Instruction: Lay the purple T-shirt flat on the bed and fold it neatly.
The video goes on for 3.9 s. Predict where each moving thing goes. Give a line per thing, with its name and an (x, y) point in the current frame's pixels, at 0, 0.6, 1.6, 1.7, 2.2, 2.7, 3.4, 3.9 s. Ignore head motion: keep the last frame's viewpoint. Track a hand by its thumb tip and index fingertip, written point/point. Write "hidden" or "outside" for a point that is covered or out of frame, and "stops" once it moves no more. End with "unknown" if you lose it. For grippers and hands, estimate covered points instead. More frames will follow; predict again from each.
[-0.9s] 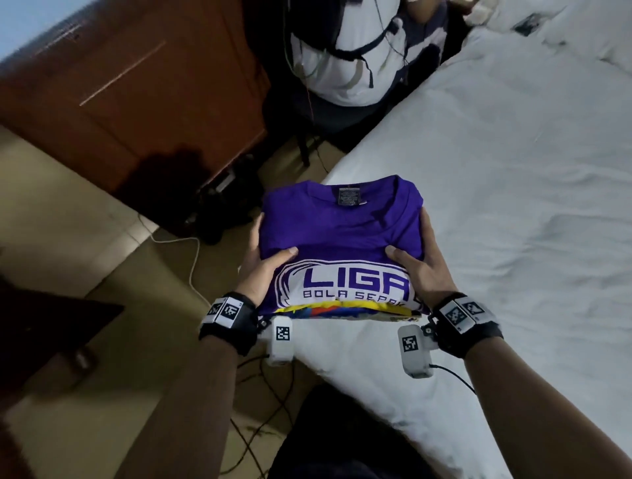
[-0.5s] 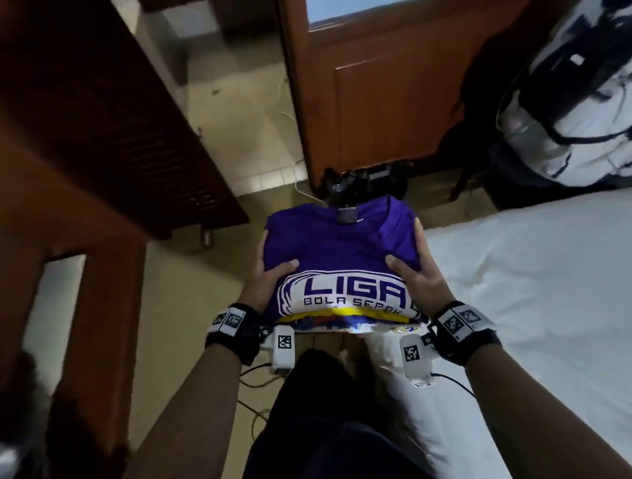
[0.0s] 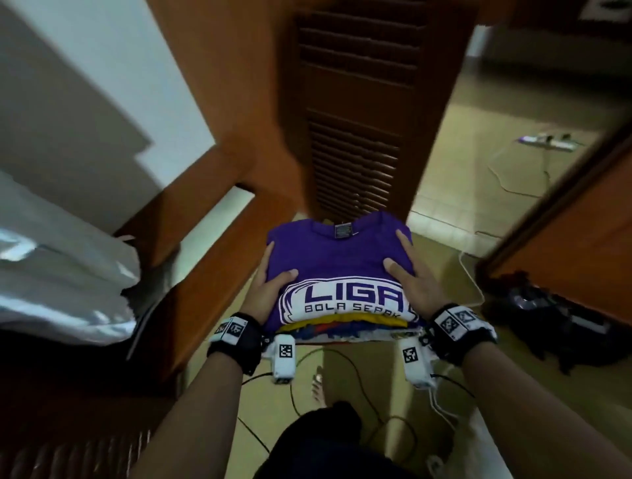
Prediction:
stack of folded shirts with purple T-shirt on top: (341, 277) (215, 157) (189, 190) (188, 190) (181, 183) stops
left hand: (297, 270)/(275, 242) (184, 162)/(157, 161) (171, 197)/(154, 205) (168, 200)/(153, 205) (162, 189)/(149, 199) (180, 185)/(177, 188) (151, 195)/(152, 205) (164, 178)/(157, 178)
right hand: (386, 256)/(400, 226) (234, 133)/(230, 116) (195, 175)/(191, 170) (194, 173)/(190, 169) (185, 165)/(184, 160) (191, 177)/(181, 175) (189, 160)/(194, 158) (175, 171)/(173, 170)

